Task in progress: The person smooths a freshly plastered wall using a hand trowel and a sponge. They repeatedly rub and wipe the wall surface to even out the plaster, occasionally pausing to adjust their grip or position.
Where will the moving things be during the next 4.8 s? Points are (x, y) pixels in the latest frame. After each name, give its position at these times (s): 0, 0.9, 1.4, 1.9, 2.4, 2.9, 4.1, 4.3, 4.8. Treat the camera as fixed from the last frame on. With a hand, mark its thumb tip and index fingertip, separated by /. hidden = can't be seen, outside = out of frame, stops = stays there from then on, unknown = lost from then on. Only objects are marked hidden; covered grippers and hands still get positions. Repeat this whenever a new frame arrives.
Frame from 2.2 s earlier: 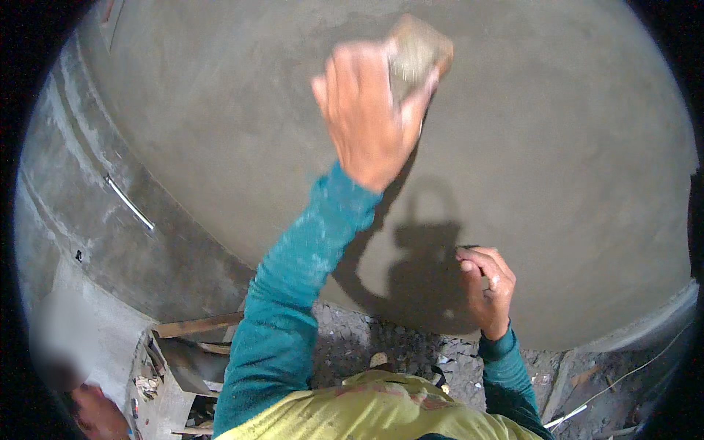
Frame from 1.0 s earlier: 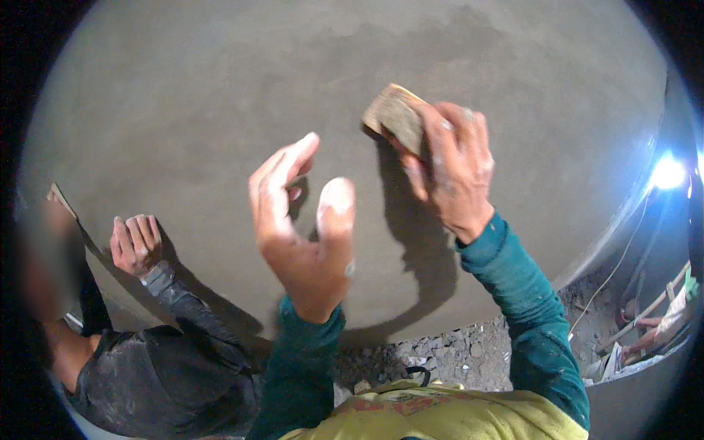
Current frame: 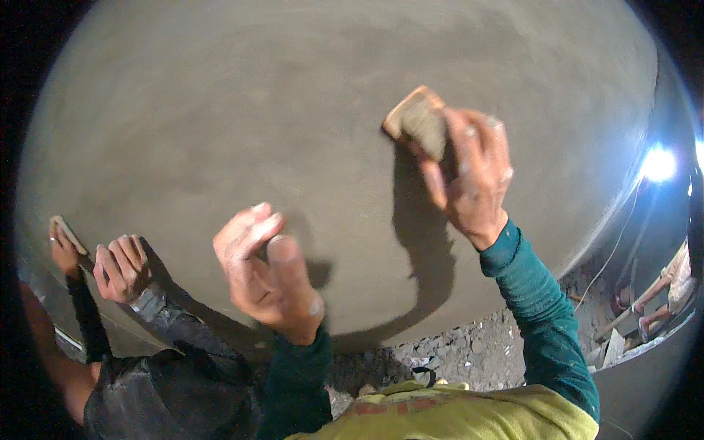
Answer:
small wooden plastering float: (422, 126) (358, 66) (542, 83) (616, 98) (609, 109) (534, 295) (571, 194) (543, 222) (541, 218)
left hand: (282, 232)/(268, 215) (286, 201)/(290, 192) (302, 187)/(307, 176) (410, 193)/(388, 155) (535, 142)/(545, 101) (582, 109)/(594, 86) (497, 280)/(490, 253) (497, 278)/(489, 253) (484, 296)/(486, 278)
right hand: (427, 152)/(440, 111) (353, 89)/(369, 55) (529, 92)/(549, 81) (625, 92)/(623, 97) (610, 107)/(618, 114) (539, 292)/(541, 292) (562, 195)/(564, 198) (546, 218)/(550, 221) (541, 214)/(545, 218)

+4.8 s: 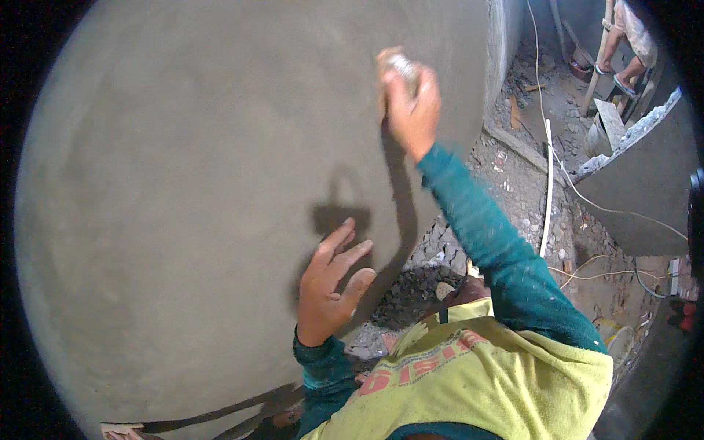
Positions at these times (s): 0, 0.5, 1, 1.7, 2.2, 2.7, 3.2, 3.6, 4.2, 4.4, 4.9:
small wooden plastering float: (395, 79) (403, 136) (406, 111) (438, 32) (403, 65) (445, 39) (451, 13) outside (471, 16) outside outside
left hand: (374, 272)/(365, 242) (387, 279)/(383, 248) (386, 273)/(380, 245) (418, 250)/(413, 221) (439, 204)/(431, 181) (402, 92)/(397, 61) (394, 90)/(382, 58) (389, 97)/(366, 74) (448, 27)/(427, 2) (460, 8)/outside (454, 4)/(444, 5)
right hand: (388, 77)/(403, 72) (398, 134)/(412, 126) (399, 115)/(412, 107) (436, 27)/(447, 31) (404, 61)/(416, 52) (444, 30)/(449, 36) (450, 7)/(459, 13) outside (468, 14)/(470, 15) outside outside

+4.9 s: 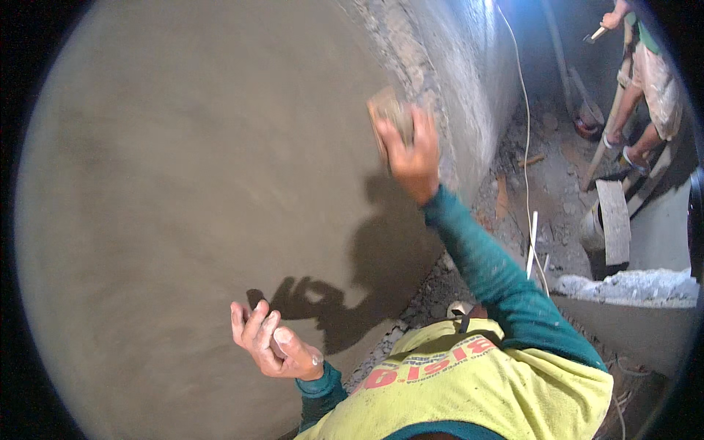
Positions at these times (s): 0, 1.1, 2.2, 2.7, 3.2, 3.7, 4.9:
small wooden plastering float: (392, 123) (287, 9) outside (192, 56) (255, 181) (315, 224) (414, 239)
left hand: (276, 328)/(275, 313) (285, 299)/(278, 286) (291, 300)/(287, 289) (284, 285)/(273, 275) (334, 297)/(318, 285) (335, 300)/(321, 290) (402, 260)/(413, 236)
right hand: (376, 134)/(391, 119) (274, 32)/outside outside (198, 90)/(195, 50) (273, 197)/(260, 169) (328, 226)/(320, 193) (421, 222)/(395, 219)

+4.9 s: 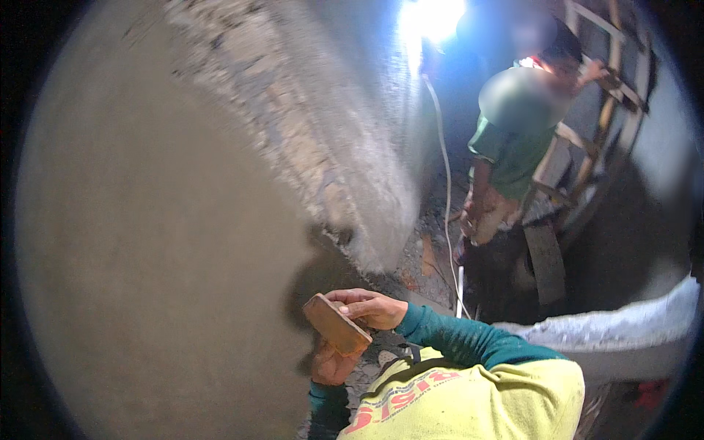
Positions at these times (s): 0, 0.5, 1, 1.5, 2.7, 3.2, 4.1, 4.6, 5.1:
small wooden plastering float: (338, 322) (346, 301) (449, 306) (589, 322) (614, 352) (574, 416) (624, 344) (609, 374) (627, 336)
left hand: (327, 342)/(337, 315) (329, 313)/(355, 300) (427, 311)/(449, 300) (583, 320)/(593, 306) (611, 358)/(611, 339) (566, 425)/(575, 401) (618, 351)/(628, 325) (601, 386)/(610, 351) (622, 351)/(621, 319)
right hand: (342, 312)/(318, 304) (357, 292)/(345, 279) (559, 336)/(575, 318) (627, 390)/(640, 385) (622, 382)/(636, 372) (622, 402)/(632, 388) (608, 399)/(614, 386) (603, 401)/(607, 388) (600, 397)/(605, 386)

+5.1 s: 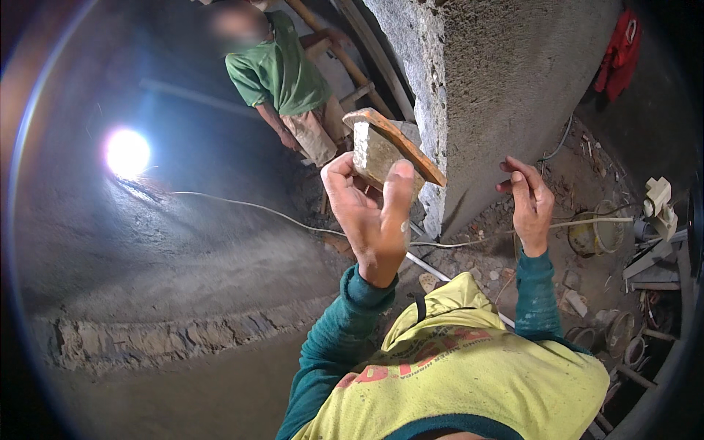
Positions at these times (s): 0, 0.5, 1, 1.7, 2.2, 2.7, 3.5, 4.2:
small wooden plastering float: (391, 152) (411, 192) (418, 185) (458, 205) (435, 211) (410, 209) (410, 181) (429, 179)
left hand: (403, 169)/(362, 157) (418, 192)/(395, 195) (428, 179)/(399, 188) (479, 207)/(443, 211) (437, 226)/(426, 202) (403, 224)/(397, 194) (412, 199)/(392, 151) (425, 198)/(415, 151)
right hand: (518, 174)/(510, 160) (439, 213)/(429, 215) (448, 201)/(436, 212) (491, 221)/(478, 233) (463, 226)/(467, 209) (457, 233)/(460, 207) (456, 222)/(450, 219) (455, 223)/(448, 222)

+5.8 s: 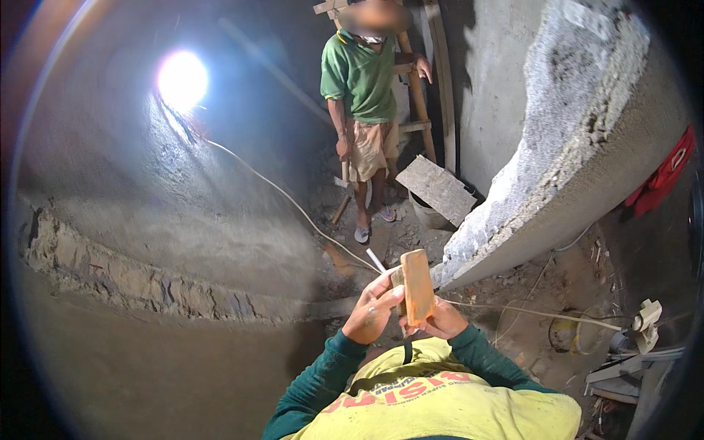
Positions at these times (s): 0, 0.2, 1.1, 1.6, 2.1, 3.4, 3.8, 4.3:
small wooden plastering float: (414, 286) (391, 294) (321, 318) (291, 259) (303, 247) (205, 350) (185, 347) (194, 356)
left hand: (400, 289)/(413, 272) (372, 295)/(386, 276) (306, 333)/(322, 321) (341, 387)/(337, 387) (373, 398)/(375, 401) (320, 422)/(320, 417) (299, 418)/(302, 414) (297, 414)/(300, 409)
right hand: (424, 301)/(403, 300) (406, 301)/(377, 307) (326, 322)/(305, 308) (301, 267)/(292, 250) (310, 251)/(301, 236) (208, 356)/(197, 338) (191, 356)/(178, 344) (197, 359)/(188, 344)

